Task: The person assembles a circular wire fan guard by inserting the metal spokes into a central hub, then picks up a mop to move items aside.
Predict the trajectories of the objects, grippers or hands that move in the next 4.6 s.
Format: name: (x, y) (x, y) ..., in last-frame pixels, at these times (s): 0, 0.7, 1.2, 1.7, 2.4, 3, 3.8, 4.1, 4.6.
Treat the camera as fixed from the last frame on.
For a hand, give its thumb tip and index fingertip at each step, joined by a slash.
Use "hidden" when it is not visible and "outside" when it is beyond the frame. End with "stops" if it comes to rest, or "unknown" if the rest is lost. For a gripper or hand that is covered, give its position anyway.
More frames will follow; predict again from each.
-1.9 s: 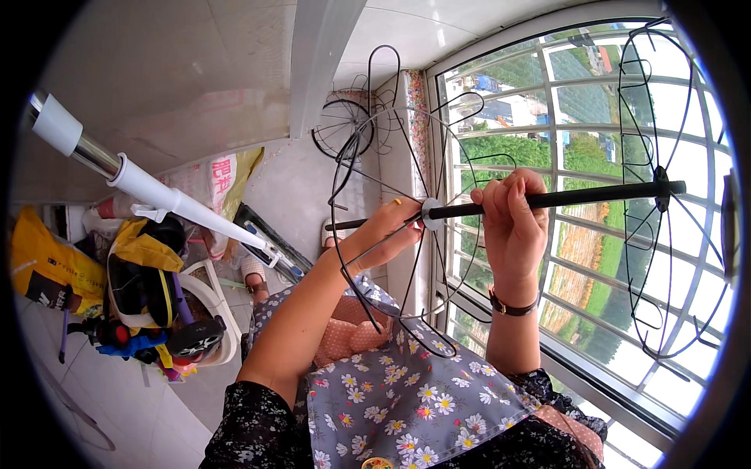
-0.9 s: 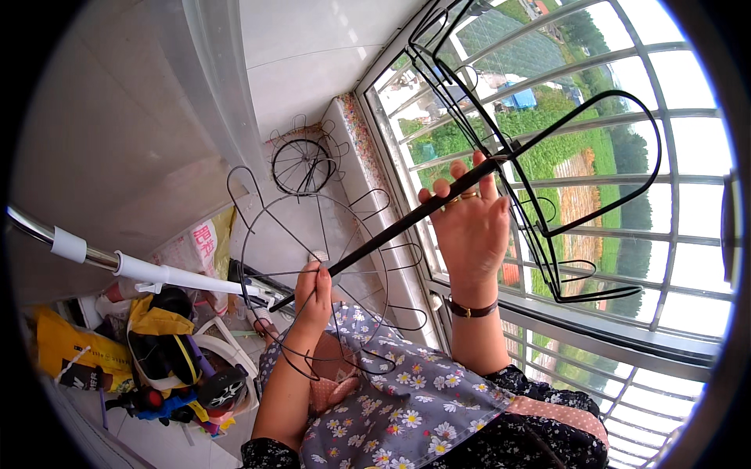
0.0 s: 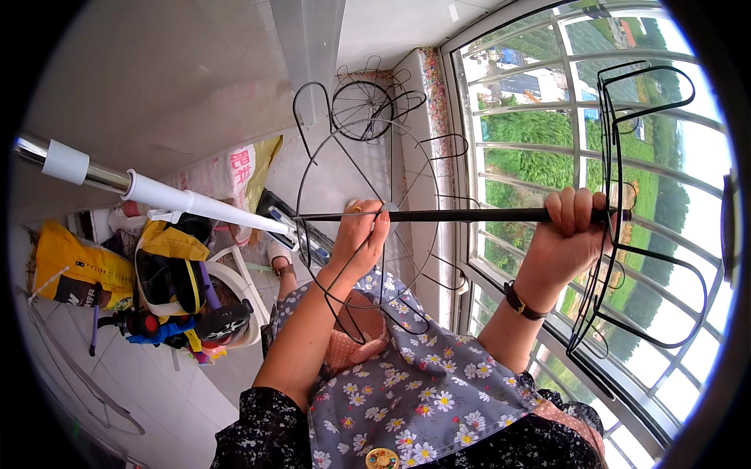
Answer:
round wire rack tier with grey hub: (383, 213) (393, 243) (402, 232) (400, 237) (380, 224) (346, 229) (388, 231) (398, 230) (418, 198)
round wire rack tier with black hub: (613, 215) (602, 197) (618, 202) (621, 190) (623, 175) (544, 176) (615, 192) (617, 187) (618, 199)
black pole tube: (334, 217) (329, 260) (340, 240) (353, 254) (337, 237) (317, 238) (340, 241) (339, 238) (368, 202)
black pole tube: (505, 215) (499, 224) (504, 220) (512, 220) (521, 221) (487, 225) (505, 213) (509, 209) (518, 197)
left hand: (386, 213)/(383, 213) (399, 252)/(378, 262) (408, 246)/(393, 244) (398, 250)/(389, 255) (376, 230)/(369, 239) (340, 234)/(354, 226) (380, 235)/(375, 239) (390, 232)/(386, 235) (421, 198)/(413, 205)
right hand: (624, 216)/(601, 207) (608, 186)/(591, 193) (629, 197)/(608, 201) unknown

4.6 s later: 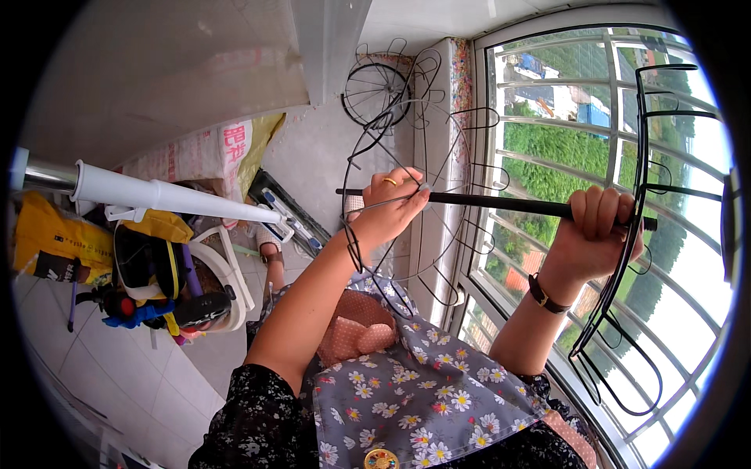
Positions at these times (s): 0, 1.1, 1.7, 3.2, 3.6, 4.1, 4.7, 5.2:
round wire rack tier with grey hub: (422, 193) (464, 102) (457, 94) (353, 230) (340, 214) (360, 214) (442, 176) (414, 187)
round wire rack tier with black hub: (634, 223) (616, 130) (605, 88) (541, 150) (521, 183) (449, 229) (508, 219) (483, 254)
black pole tube: (370, 192) (426, 99) (423, 98) (338, 235) (287, 264) (328, 241) (312, 206) (340, 157)
black pole tube: (534, 206) (533, 109) (529, 84) (490, 175) (495, 233) (426, 270) (473, 240) (460, 253)
left hand: (426, 195)/(416, 201) (468, 103)/(466, 107) (463, 98)/(462, 106) (343, 221)/(352, 241) (340, 216)/(336, 227) (364, 218)/(364, 228) (342, 171)/(343, 165) (358, 119)/(360, 117)
right hand: (645, 223)/(622, 223) (626, 136)/(614, 139) (617, 85)/(604, 91) (548, 142)/(535, 151) (514, 188)/(496, 190) (446, 233)/(434, 235) (502, 220)/(498, 216) (474, 259)/(471, 261)

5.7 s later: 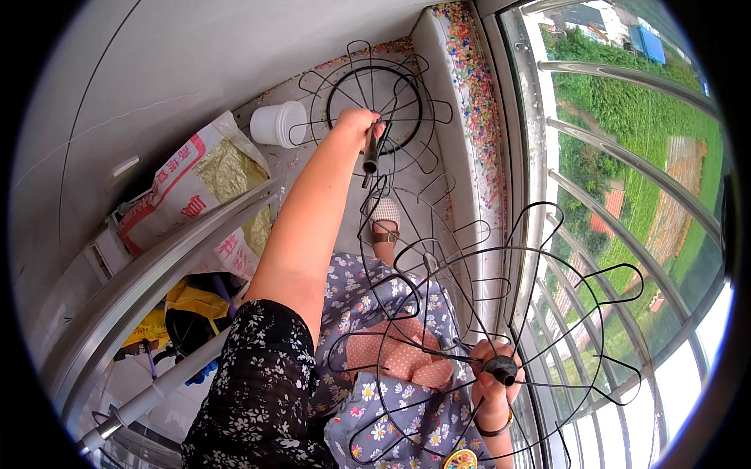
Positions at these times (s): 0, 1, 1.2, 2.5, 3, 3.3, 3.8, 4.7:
round wire rack tier with grey hub: (434, 258) (486, 281) (415, 216) (460, 183) (434, 214) (444, 289) (316, 296) (306, 281)
round wire rack tier with black hub: (500, 368) outside outside (631, 450) (612, 447) outside (511, 456) (261, 288)
black pole tube: (371, 147) (366, 180) stops
black pole tube: (481, 362) (503, 394) (456, 381) (589, 316) (546, 352) (504, 357) (346, 279) (348, 276)
left hand: (374, 120)/(378, 118) (365, 251)/(415, 206) (338, 244)/(359, 181) (396, 227)/(405, 180) (388, 263)/(400, 235) (397, 327)/(416, 314) (299, 341)/(312, 325) (293, 344)/(299, 332)
right hand: (486, 377)/(485, 369) (483, 408)/(501, 386) (439, 375)/(451, 366) (659, 433)/(650, 397) (657, 409)/(630, 391) (613, 385)/(590, 354) (580, 345)/(567, 326) (375, 273)/(349, 259)

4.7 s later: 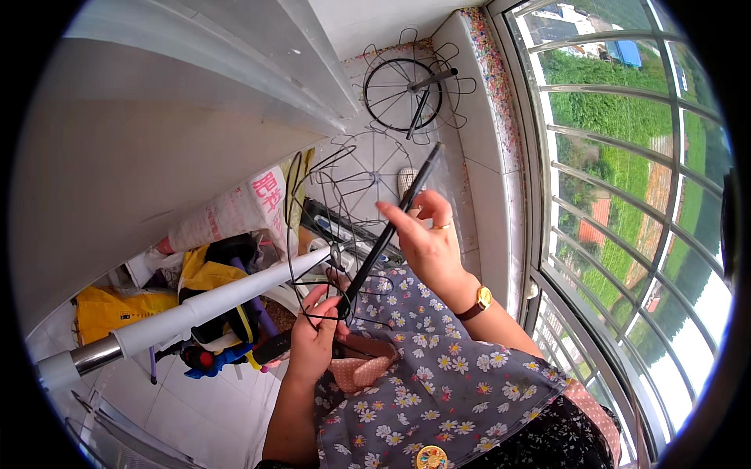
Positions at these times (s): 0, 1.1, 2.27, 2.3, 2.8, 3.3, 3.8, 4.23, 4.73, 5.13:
round wire rack tier with grey hub: (346, 240) (469, 125) (477, 113) (475, 112) (473, 105) (448, 88) (454, 94) (480, 68) (475, 77) (471, 85)
round wire rack tier with black hub: (375, 177) (375, 177) (375, 177) (375, 177) (375, 177) (375, 177) (375, 177) (375, 177) (344, 164) (377, 165)
black pole tube: (388, 231) (589, 164) (572, 163) (571, 160) (571, 147) (555, 78) (550, 92) (572, 51) (569, 76) (566, 98)
left hand: (333, 312)/(338, 299) (417, 165)/(433, 149) (437, 162)/(450, 147) (438, 162)/(451, 147) (433, 148)/(447, 134) (402, 125)/(410, 107) (368, 154)/(373, 143) (338, 213)/(326, 207) (317, 214)/(311, 213) (349, 218)/(350, 211)
right hand: (415, 225)/(395, 204) (543, 139)/(541, 133) (523, 139)/(522, 128) (523, 138)/(521, 126) (513, 121)/(512, 114) (478, 81)/(480, 77) (471, 92)/(473, 84) (510, 55)/(507, 45) unknown

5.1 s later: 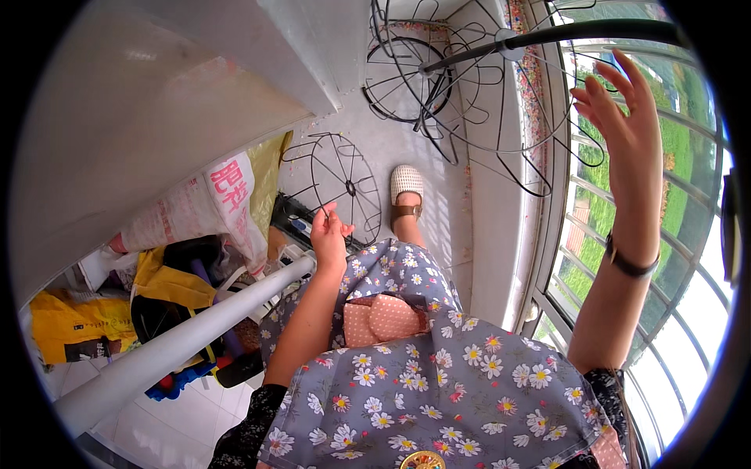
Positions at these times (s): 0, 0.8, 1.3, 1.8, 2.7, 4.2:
round wire rack tier with black hub: (350, 188) (326, 207) (332, 227) outside hidden hidden
short black rod with hook: (429, 101) (435, 97) (430, 116) (453, 264) (622, 343) (707, 260)
left hand: (333, 214)/(335, 206) (366, 258)/(368, 249) (352, 290)/(358, 283) (325, 350)/(333, 336) (408, 413)/(422, 404) (443, 236)/(439, 170)
right hand: (597, 90)/(609, 64) (432, 113)/(451, 100) (431, 120)/(427, 117) (453, 265)/(449, 265) (524, 312)/(517, 251) (621, 190)/(621, 163)

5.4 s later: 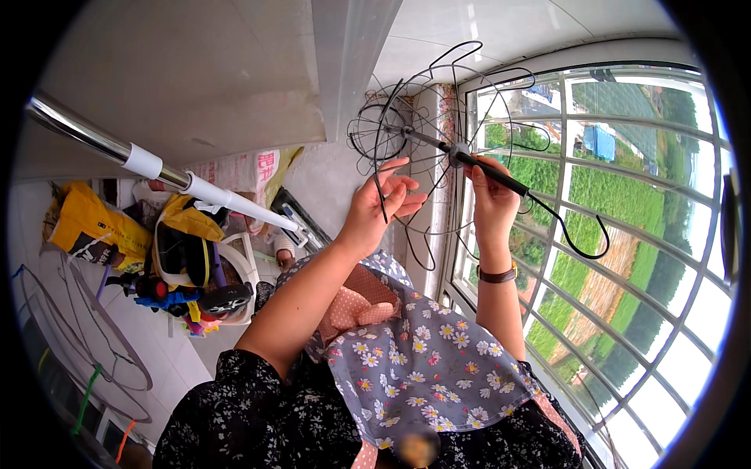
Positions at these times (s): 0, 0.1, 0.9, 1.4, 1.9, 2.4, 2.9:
round wire rack tier with grey hub: (407, 131) (407, 131) (407, 131) (407, 131) (405, 121) (418, 111) (431, 111)
round wire rack tier with black hub: (459, 155) (459, 155) (468, 155) (467, 155) (455, 101) (479, 90) (486, 88)
black pole tube: (395, 129) (395, 129) (395, 129) (395, 129) (394, 126) (402, 117) (414, 119)
black pole tube: (427, 140) (427, 140) (427, 140) (427, 140) (428, 112) (447, 102) (458, 100)
short black rod with hook: (516, 188) (517, 187) (525, 187) (526, 178) (498, 86) (522, 81) (521, 77)
left hand: (403, 185)/(406, 163) (404, 185)/(407, 163) (413, 184)/(413, 162) (408, 183)/(411, 161) (412, 137)/(417, 130) (417, 192)/(414, 174) (193, 145)/(163, 137)
right hand: (476, 169)/(479, 157) (477, 168)/(480, 157) (487, 168)/(488, 158) (481, 165)/(485, 157) (464, 101)/(468, 96) (486, 89)/(489, 86) (513, 98)/(530, 92)

